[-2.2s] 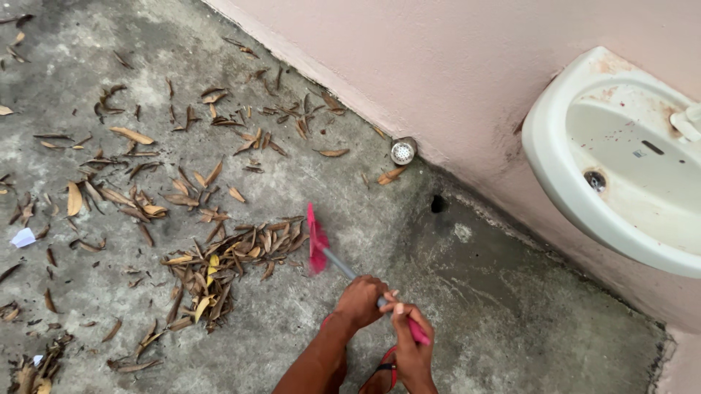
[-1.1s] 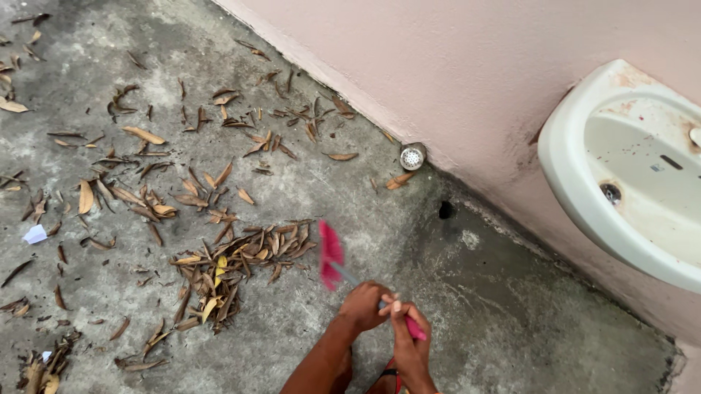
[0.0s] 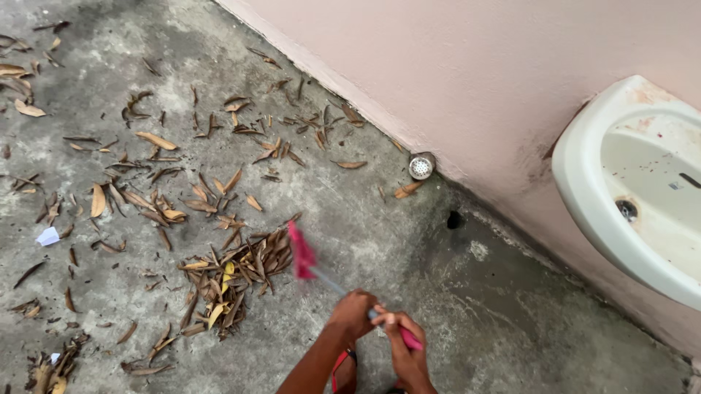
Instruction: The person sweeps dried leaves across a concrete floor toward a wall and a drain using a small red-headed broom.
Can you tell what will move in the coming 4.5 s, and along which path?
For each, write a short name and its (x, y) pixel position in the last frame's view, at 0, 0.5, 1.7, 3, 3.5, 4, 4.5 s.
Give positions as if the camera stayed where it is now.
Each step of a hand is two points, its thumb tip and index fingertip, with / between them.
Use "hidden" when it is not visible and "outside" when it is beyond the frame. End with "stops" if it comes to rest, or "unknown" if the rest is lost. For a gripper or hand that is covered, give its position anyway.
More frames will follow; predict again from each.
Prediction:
red-headed broom with grey handle: (321, 276) (370, 246) (437, 217) (478, 186) (436, 167) (474, 155) (443, 154)
orange-brown dried leaf: (407, 189) (407, 189) (407, 189) (407, 189) (414, 162) (440, 102) (437, 95)
left hand: (380, 316)/(377, 311) (435, 301)/(433, 293) (478, 268)/(467, 265) (499, 225)/(480, 231) (464, 198)/(447, 207) (498, 197)/(488, 198) (450, 189)/(436, 194)
right hand: (390, 316)/(381, 324) (455, 305)/(441, 310) (491, 263)/(485, 268) (484, 217)/(484, 229) (442, 199)/(443, 209) (483, 160)/(485, 172) (427, 167)/(433, 176)

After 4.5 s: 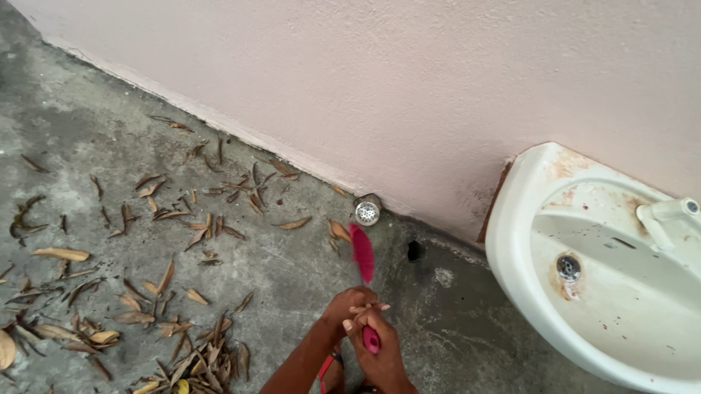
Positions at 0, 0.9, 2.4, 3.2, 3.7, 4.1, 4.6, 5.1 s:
red-headed broom with grey handle: (366, 277) (327, 241) (312, 205) (339, 200) (359, 211) (320, 199) (308, 193) (303, 186)
orange-brown dried leaf: (340, 230) (293, 211) (293, 211) (293, 211) (293, 211) (270, 198) (243, 193) (243, 193)
left hand: (383, 308)/(371, 312) (364, 289)/(363, 283) (349, 210)/(352, 207) (388, 200)/(391, 202) (397, 240)/(393, 238) (374, 236)/(378, 229) (354, 223)/(351, 221) (358, 218)/(353, 215)
right hand: (345, 322)/(355, 330) (351, 293)/(350, 301) (376, 292)/(377, 288) (417, 211)/(432, 205) (403, 216)/(403, 238) (397, 214)/(392, 237) (354, 208)/(352, 224) (351, 209)/(344, 226)

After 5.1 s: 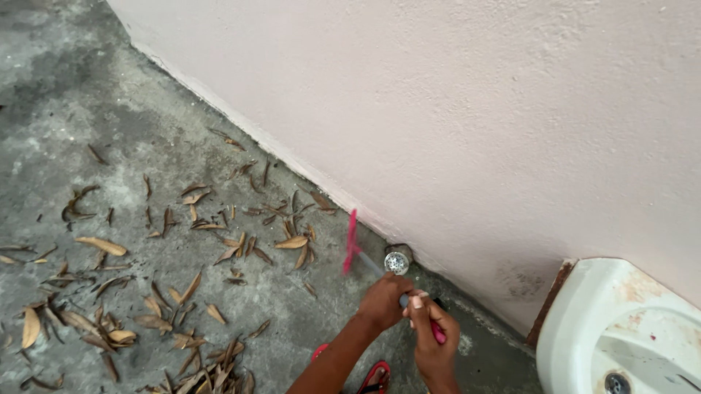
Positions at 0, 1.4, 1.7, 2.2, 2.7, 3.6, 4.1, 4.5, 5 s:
red-headed broom with grey handle: (367, 260) (355, 257) (342, 257) (387, 237) (380, 229) (388, 207) (361, 214) (365, 193) (335, 213)
left hand: (415, 301)/(409, 297) (408, 287)/(411, 281) (393, 292)/(392, 288) (426, 267)/(419, 263) (426, 259)/(419, 251) (424, 238)/(420, 227) (397, 233)/(398, 226) (404, 210)/(397, 208) (372, 235)/(370, 230)
right hand: (417, 302)/(406, 316) (440, 273)/(432, 296) (428, 279)/(422, 304) (439, 249)/(432, 271) (445, 244)/(439, 265) (447, 211)/(437, 232) (420, 200)/(418, 222) (405, 175)/(399, 203) (366, 212)/(360, 229)

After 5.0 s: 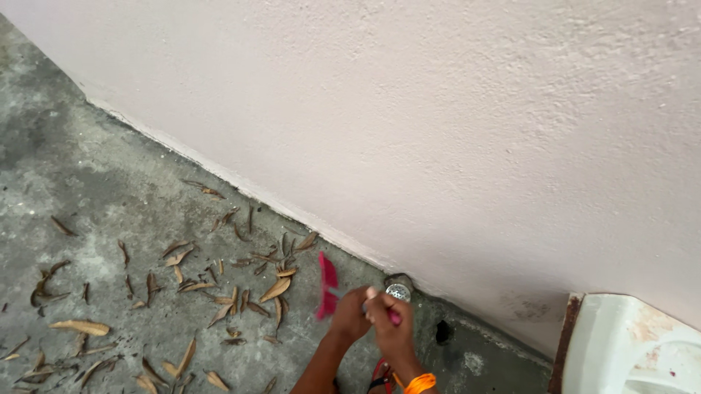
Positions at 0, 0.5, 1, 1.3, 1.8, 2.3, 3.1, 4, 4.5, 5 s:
red-headed broom with grey handle: (335, 292) (346, 291) (341, 262) (318, 285) (322, 258) (298, 289) (286, 287) (268, 282) (269, 270) (235, 282)
orange-brown dried leaf: (276, 289) (276, 289) (276, 289) (276, 289) (276, 289) (276, 289) (276, 289) (247, 284) (209, 301) (209, 301)
left hand: (376, 305)/(374, 300) (388, 298)/(387, 294) (398, 289)/(389, 276) (368, 301)/(363, 297) (387, 284)/(379, 275) (354, 314)/(346, 307) (340, 302)/(331, 301) (329, 293)/(320, 295) (325, 287)/(312, 293) (302, 288)/(291, 297)
right hand: (370, 294)/(366, 313) (389, 279)/(381, 296) (407, 274)/(400, 303) (373, 293)/(367, 302) (398, 275)/(389, 296) (358, 306)/(353, 322) (340, 297)/(336, 315) (337, 288)/(333, 311) (317, 298)/(316, 319) (297, 303)/(294, 325)

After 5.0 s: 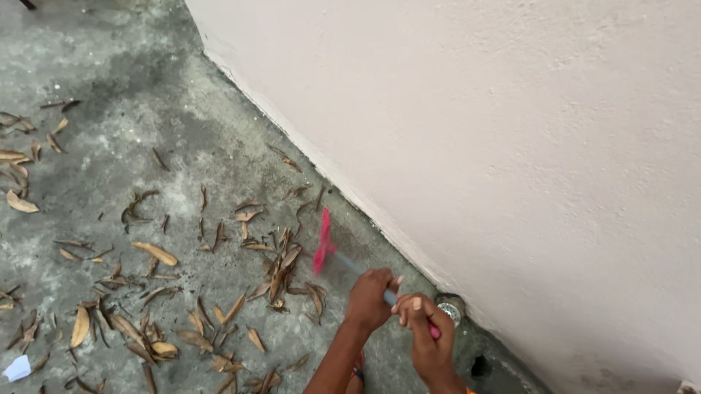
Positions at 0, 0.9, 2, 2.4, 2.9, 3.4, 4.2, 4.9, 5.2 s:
red-headed broom with grey handle: (345, 259) (381, 229) (362, 227) (347, 242) (398, 216) (354, 197) (302, 194) (309, 186) (291, 190)
left hand: (399, 284)/(388, 290) (442, 258)/(429, 261) (410, 262)/(400, 259) (404, 256)/(395, 265) (438, 235)/(425, 243) (403, 221)/(397, 214) (365, 213)/(366, 207) (367, 208)/(361, 206) (351, 197)/(344, 202)
right hand: (417, 301)/(406, 321) (462, 273)/(445, 293) (417, 267)/(407, 282) (427, 261)/(414, 278) (439, 241)/(434, 259) (418, 197)/(413, 218) (400, 181)/(392, 205) (382, 200)/(374, 216) (371, 188)/(364, 210)

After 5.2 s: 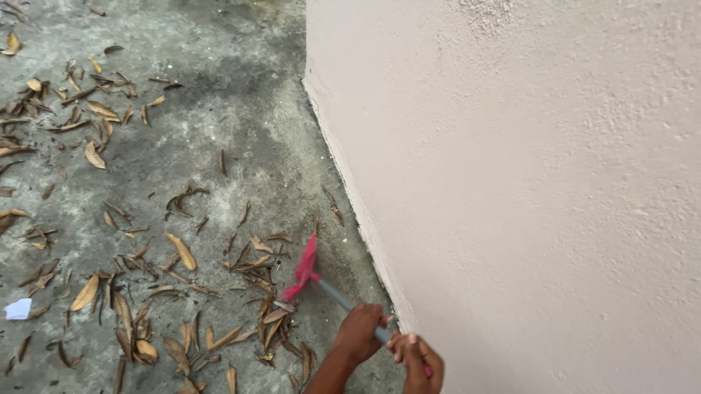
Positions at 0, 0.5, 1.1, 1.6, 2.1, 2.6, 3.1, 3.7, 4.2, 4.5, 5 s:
red-headed broom with grey handle: (331, 290) (382, 272) (385, 260) (326, 288) (294, 332) (269, 332) (269, 347) outside outside outside (278, 388)
left hand: (387, 321)/(378, 323) (424, 311)/(413, 305) (430, 283)/(417, 285) (378, 312)/(370, 310) (329, 389)/(300, 363) (321, 368)/(306, 360) outside outside outside outside outside
right hand: (416, 336)/(399, 356) (432, 315)/(420, 334) (443, 292)/(432, 314) (402, 307)/(396, 331) (316, 356)/(325, 365) (282, 380)/(287, 368) outside outside outside outside outside

